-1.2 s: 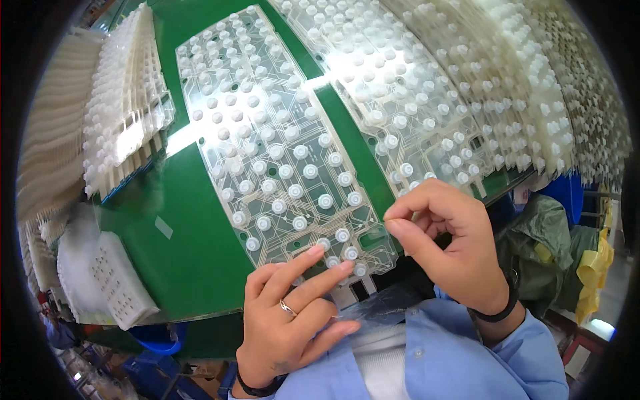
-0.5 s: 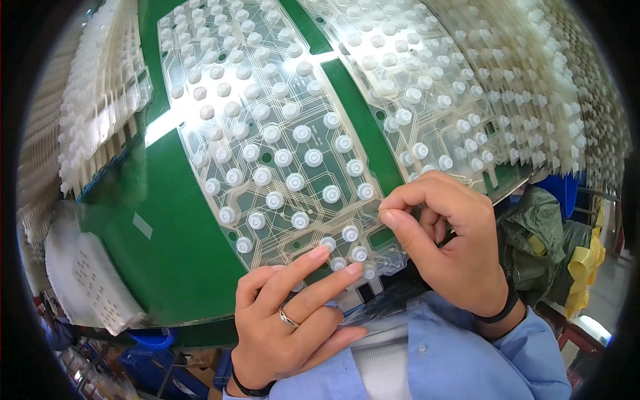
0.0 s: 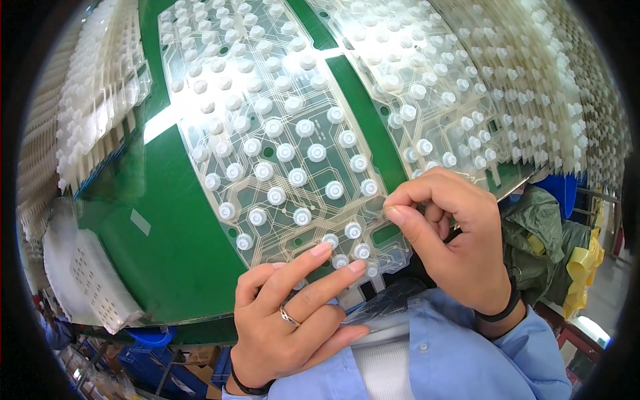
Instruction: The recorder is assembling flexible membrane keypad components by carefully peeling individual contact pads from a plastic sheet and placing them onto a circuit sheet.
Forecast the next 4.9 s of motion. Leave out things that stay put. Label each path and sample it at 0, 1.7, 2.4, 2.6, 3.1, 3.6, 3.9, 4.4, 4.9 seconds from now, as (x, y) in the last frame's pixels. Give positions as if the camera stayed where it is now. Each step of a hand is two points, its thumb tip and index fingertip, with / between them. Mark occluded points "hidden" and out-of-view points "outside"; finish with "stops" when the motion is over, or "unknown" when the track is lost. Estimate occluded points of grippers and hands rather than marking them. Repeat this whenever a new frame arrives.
clear keypad circuit sheet with white domes: (270, 125) (277, 151) (263, 146) stops
nearly empty clear plastic backing sheet: (388, 302) (401, 351) (375, 296) stops
left hand: (369, 333)/(317, 328) (402, 354)/(362, 343) (358, 316)/(321, 321) stops
right hand: (396, 211)/(396, 206) (407, 343)/(414, 338) (407, 243)/(406, 235) (398, 235)/(394, 229) (395, 225)/(392, 223) (393, 229)/(389, 222) (397, 241)/(388, 224) (396, 237)/(391, 225) (396, 235)/(389, 218)

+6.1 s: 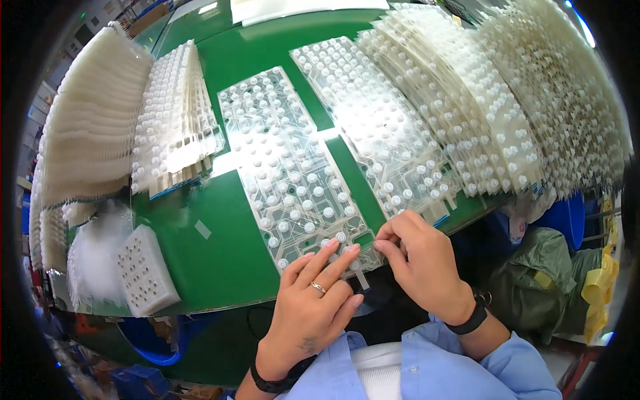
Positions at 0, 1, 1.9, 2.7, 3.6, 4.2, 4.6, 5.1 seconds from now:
clear keypad circuit sheet with white domes: (287, 170) (284, 181) (293, 191) (294, 196) (294, 197) (289, 191) (320, 181) (379, 118)
nearly empty clear plastic backing sheet: hidden (383, 338) (370, 295) (371, 298) (367, 298) (339, 312) (363, 339) (401, 293)
left hand: (356, 300)/(342, 299) (375, 332)/(362, 327) (346, 312)/(332, 311) (353, 316)/(332, 316) (351, 315)/(332, 316) (316, 320)/(301, 322) (338, 345)/(321, 348) (373, 308)/(362, 311)
right hand: (381, 246)/(388, 242) (388, 315)/(387, 301) (381, 246)/(379, 242) (377, 245)/(374, 241) (381, 253)/(373, 242) (394, 277)/(392, 271) (427, 238)/(413, 199) (445, 194)/(447, 149)

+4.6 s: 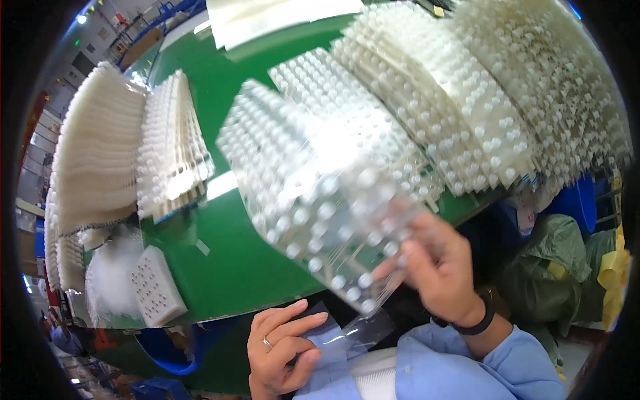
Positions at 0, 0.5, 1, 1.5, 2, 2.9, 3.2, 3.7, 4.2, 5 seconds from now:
clear keypad circuit sheet with white domes: (315, 190) (374, 124) (360, 140) (384, 185) (458, 76) hidden hidden hidden hidden hidden
clear keypad circuit sheet with white domes: (355, 115) (355, 115) (370, 135) (396, 186) (458, 79) hidden hidden hidden hidden hidden
nearly empty clear plastic backing sheet: (355, 338) (393, 296) (404, 315) (415, 333) (398, 320) hidden hidden hidden hidden hidden
clear keypad circuit sheet with white domes: hidden hidden hidden hidden hidden hidden hidden (157, 132) (217, 191) (209, 225)
clear keypad circuit sheet with white domes: hidden hidden hidden hidden hidden hidden hidden (154, 133) (219, 197) (266, 180)
clear keypad circuit sheet with white domes: hidden hidden hidden hidden hidden hidden hidden (155, 128) (248, 103) (346, 145)
left hand: (330, 343)/(316, 345) (365, 309)/(353, 311) (389, 253)/(377, 251) (396, 323)/(385, 322) (364, 327)/(354, 328) (145, 289)/(144, 278) (257, 282)/(254, 278) (254, 287)/(251, 289) (279, 279)/(260, 250) (289, 293)/(279, 264)
right hand: (413, 242)/(399, 204) (441, 196)/(443, 150) (455, 234)/(465, 209) (468, 258)/(467, 222) (528, 143)/(528, 123) (184, 201)/(172, 177) (176, 191)/(176, 180) (179, 169)/(159, 163) (297, 168)/(272, 144) (391, 242)/(356, 232)

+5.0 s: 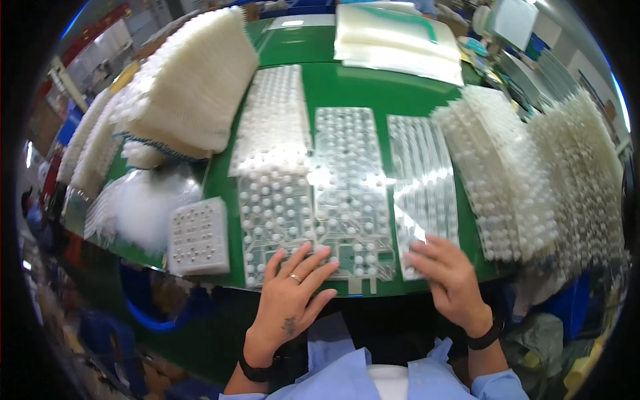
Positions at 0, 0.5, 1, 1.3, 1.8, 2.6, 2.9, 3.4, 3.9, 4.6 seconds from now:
clear keypad circuit sheet with white domes: (275, 208) (279, 193) stops
clear keypad circuit sheet with white domes: (423, 192) (414, 191) (418, 207) (418, 207) (418, 207) (418, 207) (416, 213) stops
clear plastic sheet of metal contact pads: (197, 236) (204, 230) (420, 314) (422, 325) (424, 335) (444, 318) stops
left hand: (332, 294)/(336, 266) (204, 242)/(188, 227) (411, 318)/(415, 285) (403, 321)/(407, 298) (402, 331)/(400, 322) (424, 321)/(413, 312) (424, 323)/(415, 313) (425, 324)/(413, 314) stops
right hand: (432, 275)/(414, 258) (413, 292)/(410, 262) (440, 310)/(426, 302) (440, 325)/(443, 298) (436, 335)/(435, 322) (470, 292)/(471, 285) (458, 275)/(458, 273) (457, 278)/(454, 274) (456, 278)/(453, 273) (458, 282)/(463, 257)

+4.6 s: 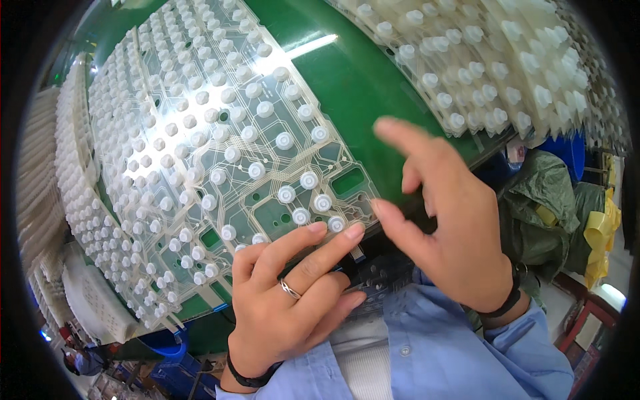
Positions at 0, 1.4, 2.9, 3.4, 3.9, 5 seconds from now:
clear keypad circuit sheet with white domes: (132, 168) (132, 168) (132, 168) (132, 168) (132, 168) (159, 175)
clear keypad circuit sheet with white domes: (235, 118) (245, 114) (248, 114) (246, 111) (273, 59) (273, 59)
clear plastic sheet of metal contact pads: (382, 280) (363, 289) (366, 293) (368, 291) (340, 328) (310, 310)
left hand: (357, 297)/(328, 294) (334, 316)/(305, 314) (334, 319)/(304, 318) (336, 315)/(309, 314) (308, 328)/(287, 325) (287, 319)/(265, 320)
right hand: (399, 199)/(388, 152) (385, 179)/(380, 173) (414, 186)/(383, 162) (388, 158)/(386, 107) (354, 301)/(342, 287) (283, 231)/(281, 225)

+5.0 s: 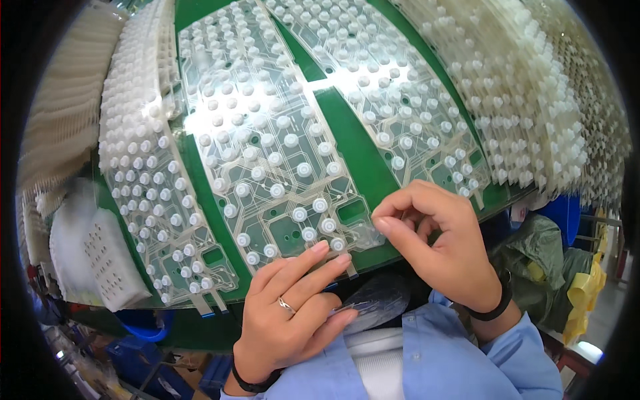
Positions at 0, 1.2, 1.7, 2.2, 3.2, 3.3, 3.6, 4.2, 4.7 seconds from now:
clear keypad circuit sheet with white domes: (265, 140) (270, 149) (273, 143) (249, 96) (252, 105) stops
clear plastic sheet of metal contact pads: (375, 302) (376, 297) (378, 292) (373, 306) (361, 341) (361, 343) (387, 332) (369, 337) (374, 311)
left hand: (348, 310)/(327, 310) (355, 312)/(330, 309) (355, 310)/(329, 307) (353, 304)/(338, 302) (349, 326)/(330, 321) (349, 329)/(331, 322) (344, 322)/(331, 314) (342, 323)/(332, 319) (326, 298)/(314, 300)
right hand: (385, 224)/(384, 218) (382, 225)/(379, 218) (389, 230)/(382, 217) (371, 213)/(377, 175) (364, 340)/(357, 325) (364, 339)/(357, 323) (378, 324)/(372, 304) (393, 329)/(386, 304) (417, 303)/(422, 298)

